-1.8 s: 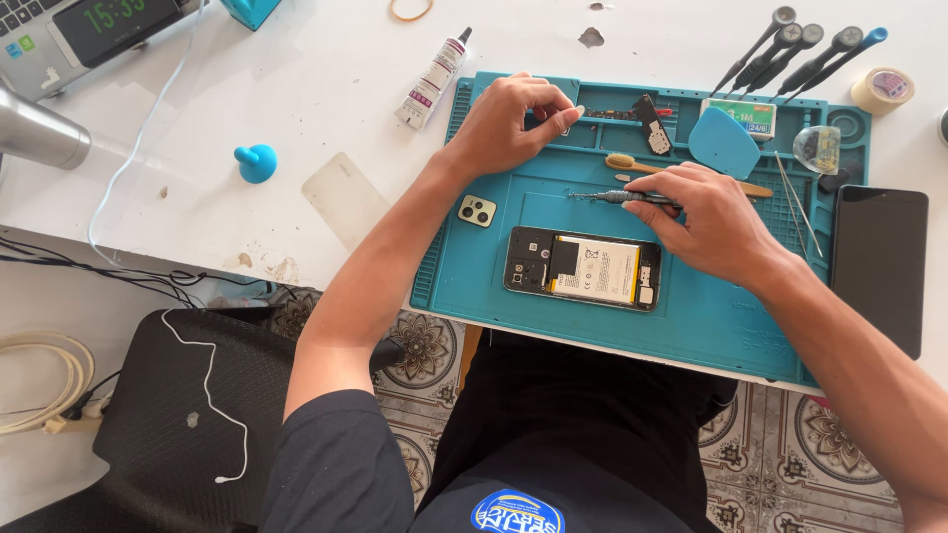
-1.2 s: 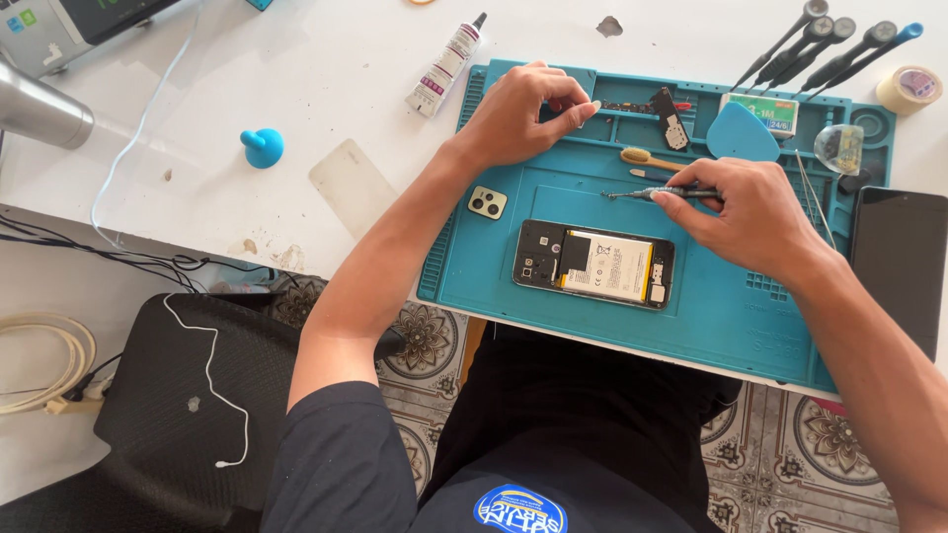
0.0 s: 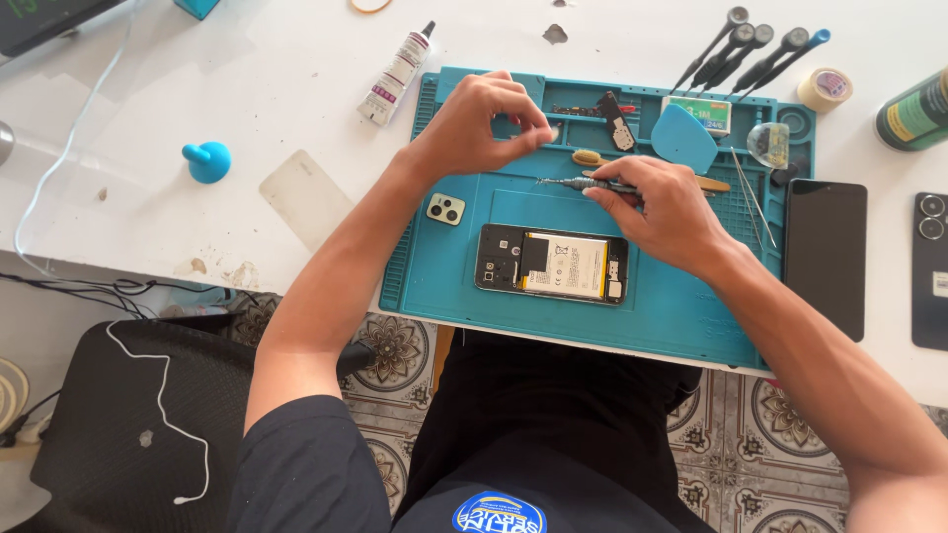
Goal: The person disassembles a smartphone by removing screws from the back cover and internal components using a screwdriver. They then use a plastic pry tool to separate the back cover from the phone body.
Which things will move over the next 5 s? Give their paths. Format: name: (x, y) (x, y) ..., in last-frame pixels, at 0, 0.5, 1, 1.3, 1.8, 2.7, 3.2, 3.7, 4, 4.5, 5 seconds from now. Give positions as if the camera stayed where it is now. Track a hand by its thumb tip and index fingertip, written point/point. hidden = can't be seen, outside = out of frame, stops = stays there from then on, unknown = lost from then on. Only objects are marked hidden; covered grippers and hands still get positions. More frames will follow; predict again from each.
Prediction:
small black and silver screwdriver: (595, 184) (613, 172) (616, 168) (610, 171) (605, 173) (614, 168) (608, 169) (612, 168) (614, 166) (629, 150) (638, 144)
left hand: (568, 137)/(563, 129) (576, 180)/(573, 166) (572, 168)/(574, 161) (568, 166)/(566, 159) (560, 185)/(567, 170) (558, 162)/(562, 153) (574, 179)/(582, 158) (574, 170)/(571, 164) (571, 164)/(571, 158) (564, 144)/(557, 141) (556, 152)/(547, 148)
right hand: (590, 195)/(596, 178) (598, 182)/(605, 167) (590, 178)/(600, 162) (586, 182)/(599, 166) (588, 192)/(599, 174) (603, 179)/(614, 163) (602, 181)/(612, 162) (605, 179)/(616, 162) (610, 175)/(622, 159) (623, 157)/(636, 144) (648, 156)/(641, 140)

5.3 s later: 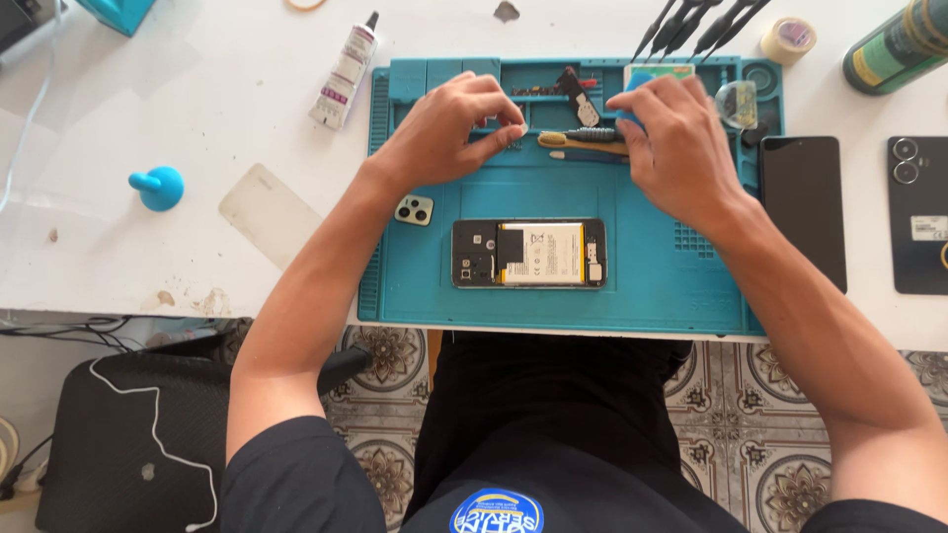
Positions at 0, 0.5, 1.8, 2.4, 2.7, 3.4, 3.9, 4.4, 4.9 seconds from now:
opened smartphone with exposed battery: (529, 252) (529, 252) (532, 131) (512, 136) (534, 131) (543, 133) (548, 143) (560, 146) (558, 144)
flat blue plastic pry tool: (646, 92) (646, 92) (646, 92) (639, 110) (654, 93) (614, 148) (613, 149) (635, 132) (621, 147)
left hand: (525, 134)/(516, 131) (524, 131)/(518, 126) (525, 125)/(554, 125) (504, 74)/(535, 123) (528, 75)/(549, 118) (555, 123)/(562, 116) (552, 156)/(560, 121) (561, 173)/(565, 116) (563, 173)/(562, 111)
right hand: (620, 124)/(613, 105) (546, 301)/(533, 202) (545, 194)/(557, 140) (630, 113)/(643, 79) (648, 87)/(660, 84) (607, 148)/(608, 137) (597, 151)/(599, 139) (622, 134)/(626, 131) (606, 146)/(609, 147)

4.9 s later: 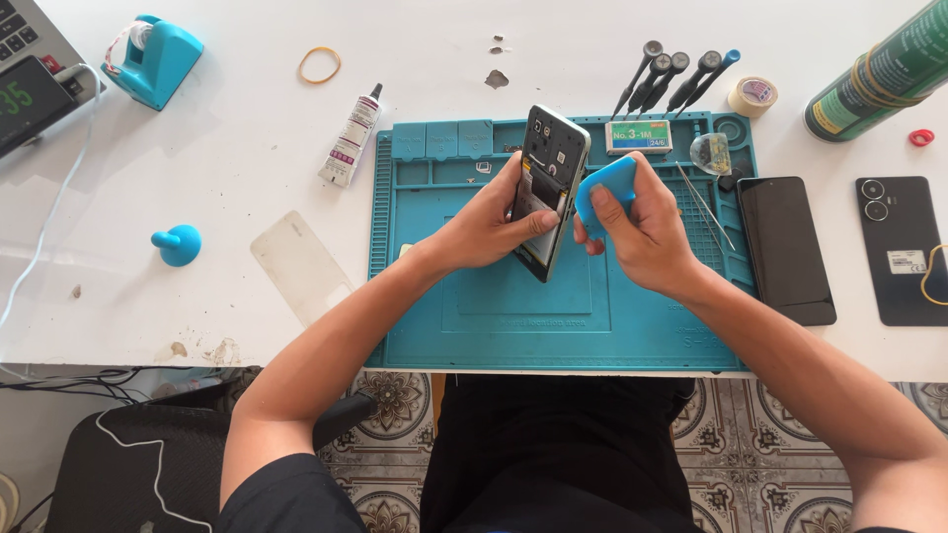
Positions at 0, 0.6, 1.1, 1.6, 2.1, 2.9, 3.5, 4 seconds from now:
opened smartphone with exposed battery: (550, 192) (548, 187) (544, 188) (544, 180) (552, 192) (550, 187) (541, 167) (512, 151)
flat blue plastic pry tool: (606, 195) (594, 200) (584, 213) (578, 220) (591, 217) (559, 264) (562, 253) (542, 281)
left hand: (557, 218)/(554, 161) (553, 199)/(551, 169) (551, 186)/(545, 175) (550, 178)/(542, 170) (560, 187)/(560, 183) (555, 170)/(558, 184) (539, 149)/(548, 163) (515, 131)/(527, 147)
right hand: (596, 192)/(599, 193) (586, 195)/(583, 199) (575, 212)/(570, 213) (571, 219)/(564, 214) (584, 209)/(573, 209) (544, 272)/(539, 262) (544, 272)/(551, 254) (528, 286)/(549, 275)

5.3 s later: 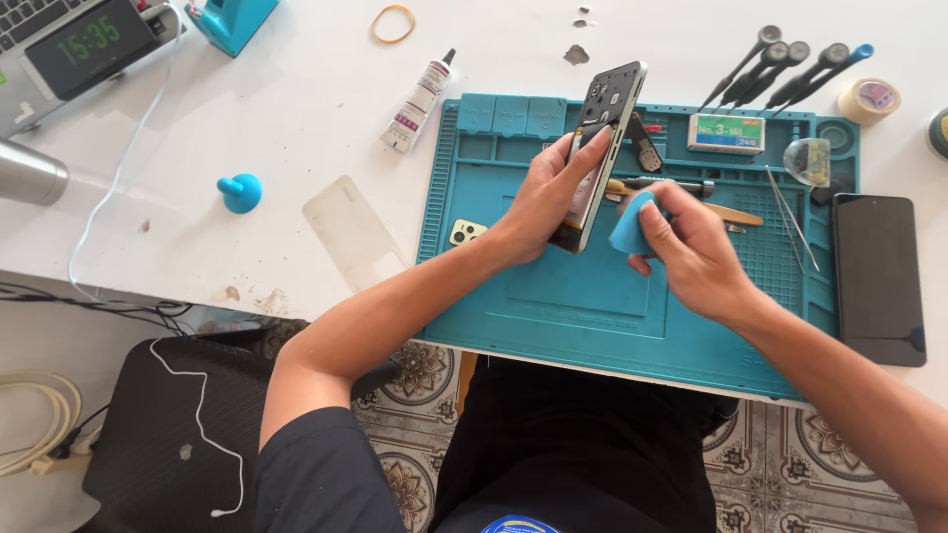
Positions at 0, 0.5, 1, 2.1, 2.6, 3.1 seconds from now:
flat blue plastic pry tool: (635, 225) (627, 244) (630, 241) (641, 227) (647, 216) (645, 218)
left hand: (598, 139)/(613, 152) (590, 130)/(611, 149) (593, 137)/(611, 153) (592, 144)/(599, 151) (606, 159)/(607, 161) (608, 159)/(611, 160)
right hand: (648, 206)/(621, 212) (625, 243)/(641, 252) (634, 244)/(639, 251) (642, 218)/(662, 207) (635, 204)/(643, 194) (636, 207)/(654, 202)

